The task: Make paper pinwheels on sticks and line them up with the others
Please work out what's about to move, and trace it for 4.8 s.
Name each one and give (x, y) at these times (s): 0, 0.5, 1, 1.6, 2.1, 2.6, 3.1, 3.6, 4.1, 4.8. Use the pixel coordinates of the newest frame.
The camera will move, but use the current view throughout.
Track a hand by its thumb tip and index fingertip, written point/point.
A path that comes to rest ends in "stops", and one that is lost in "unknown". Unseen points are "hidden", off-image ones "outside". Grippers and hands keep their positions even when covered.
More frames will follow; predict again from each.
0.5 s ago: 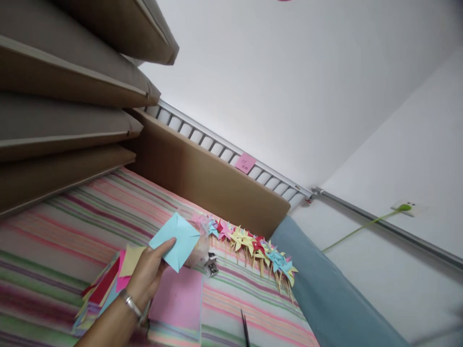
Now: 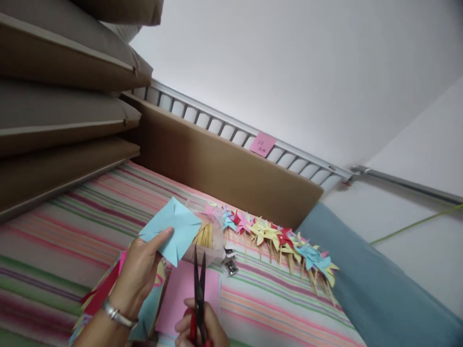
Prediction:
light blue paper square with corner slits: (172, 230) (186, 243) (187, 244) (190, 246) (191, 247) (190, 246) (190, 246) (177, 240) (209, 294) (185, 257)
red-handled scissors: hidden hidden (203, 322) (205, 319) (207, 319) (206, 319) (204, 319) (224, 317) (249, 317) (212, 329)
left hand: (175, 228)/(176, 226) (189, 242)/(187, 237) (190, 243)/(187, 238) (193, 246)/(191, 243) (194, 246)/(193, 241) (193, 246)/(192, 243) (193, 245)/(192, 240) (181, 241)/(181, 234) (217, 287)/(220, 282) (188, 257)/(187, 254)

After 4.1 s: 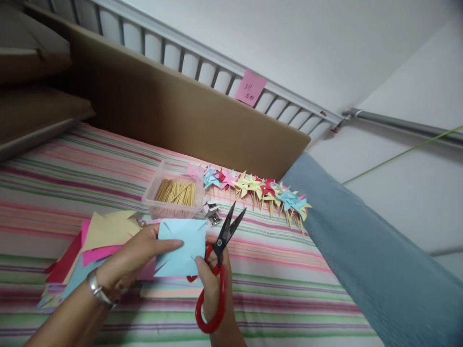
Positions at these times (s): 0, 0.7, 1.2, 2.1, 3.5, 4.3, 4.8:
light blue paper square with corner slits: (181, 247) (151, 218) (141, 215) (144, 217) (170, 259) (170, 225) (143, 217)
red-handled scissors: (217, 261) (181, 277) (169, 284) (169, 282) (213, 262) (208, 266) (178, 278)
left hand: (185, 241)/(191, 235) (153, 217)/(154, 215) (142, 214)/(144, 213) (145, 217)/(146, 217) (170, 259)/(173, 253) (176, 226)/(176, 221) (148, 218)/(148, 215)
right hand: (198, 255)/(205, 242) (163, 284)/(165, 264) (151, 296)/(152, 281) (151, 294)/(153, 283) (195, 260)/(203, 236) (192, 258)/(196, 241) (161, 287)/(161, 275)

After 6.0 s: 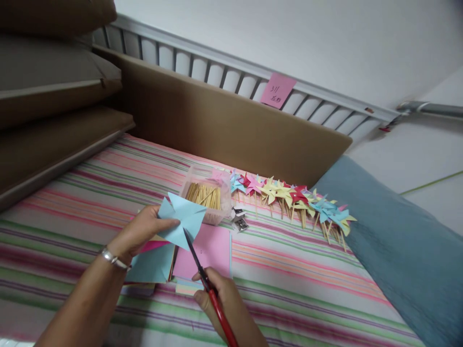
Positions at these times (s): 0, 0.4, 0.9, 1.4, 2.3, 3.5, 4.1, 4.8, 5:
light blue paper square with corner slits: (181, 221) (182, 222) (182, 220) (171, 212) (225, 247) (178, 219) stops
red-handled scissors: (207, 284) (207, 283) (207, 283) (211, 280) (258, 263) (208, 283) stops
left hand: (183, 222)/(183, 221) (183, 222)/(183, 222) (183, 222)/(182, 222) (176, 214)/(176, 209) (225, 242)/(228, 241) (181, 221)/(182, 220) stops
right hand: (194, 295)/(192, 284) (194, 293)/(193, 284) (191, 292)/(191, 284) (204, 289)/(199, 277) (245, 253)/(251, 242) (196, 293)/(193, 283) stops

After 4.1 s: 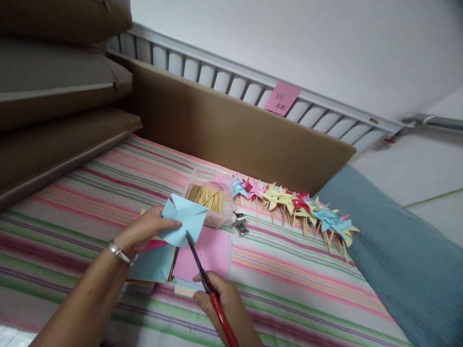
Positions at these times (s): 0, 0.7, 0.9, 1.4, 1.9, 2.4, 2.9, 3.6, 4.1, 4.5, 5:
light blue paper square with corner slits: (183, 221) (184, 222) (183, 223) (174, 212) (213, 271) (236, 255) (206, 232) (185, 219) (188, 221) stops
red-handled scissors: (208, 285) (207, 285) (207, 285) (211, 291) (255, 274) (273, 272) (244, 275) (214, 284) stops
left hand: (185, 224)/(185, 223) (185, 225)/(186, 224) (184, 225)/(186, 224) (179, 214)/(179, 213) (215, 273)/(215, 275) (237, 257)/(238, 254) (210, 234)/(208, 231) (190, 221)/(189, 219) stops
right hand: (194, 295)/(192, 283) (191, 294)/(192, 283) (192, 295)/(192, 284) (210, 302)/(200, 289) (234, 273)/(237, 250) (251, 261)/(255, 249) (224, 269)/(226, 252) (198, 295)/(197, 280) stops

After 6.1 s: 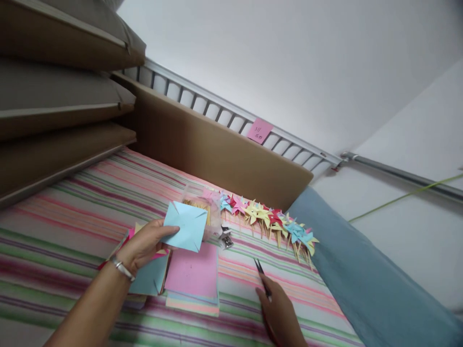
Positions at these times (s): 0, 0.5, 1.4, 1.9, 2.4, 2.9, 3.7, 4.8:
light blue paper square with corner slits: (184, 227) (207, 244) (211, 231) (223, 239) (215, 238) (200, 238) (201, 236) (202, 245)
red-handled scissors: (267, 289) (274, 296) stops
left hand: (183, 228)/(183, 231) (209, 242)/(212, 242) (202, 240)/(204, 238) (209, 260)/(219, 258) (215, 249)/(219, 240) (198, 240)/(200, 227) (202, 243)/(203, 240) (206, 244)/(204, 239)
right hand: (257, 287)/(254, 275) (218, 241)/(212, 239) (225, 243)/(221, 238) (227, 246)/(223, 243) (221, 256)/(220, 236) (211, 260)/(206, 242) (211, 257)/(203, 248) (206, 259)/(205, 260)

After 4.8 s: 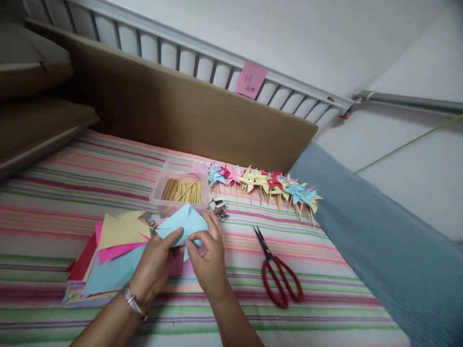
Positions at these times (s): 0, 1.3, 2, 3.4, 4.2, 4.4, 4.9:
light blue paper square with corner slits: (183, 227) (183, 227) (193, 245) (172, 226) (185, 235) stops
left hand: (186, 227)/(186, 221) (192, 233)/(191, 230) (197, 246)/(190, 248) (173, 227)/(171, 227) (190, 238)/(190, 237) (189, 239)/(190, 239) (190, 242)/(189, 243)
right hand: (190, 241)/(188, 244) (195, 238)/(192, 242) (195, 248)/(199, 219) (189, 244)/(180, 245) (191, 242)/(190, 245) stops

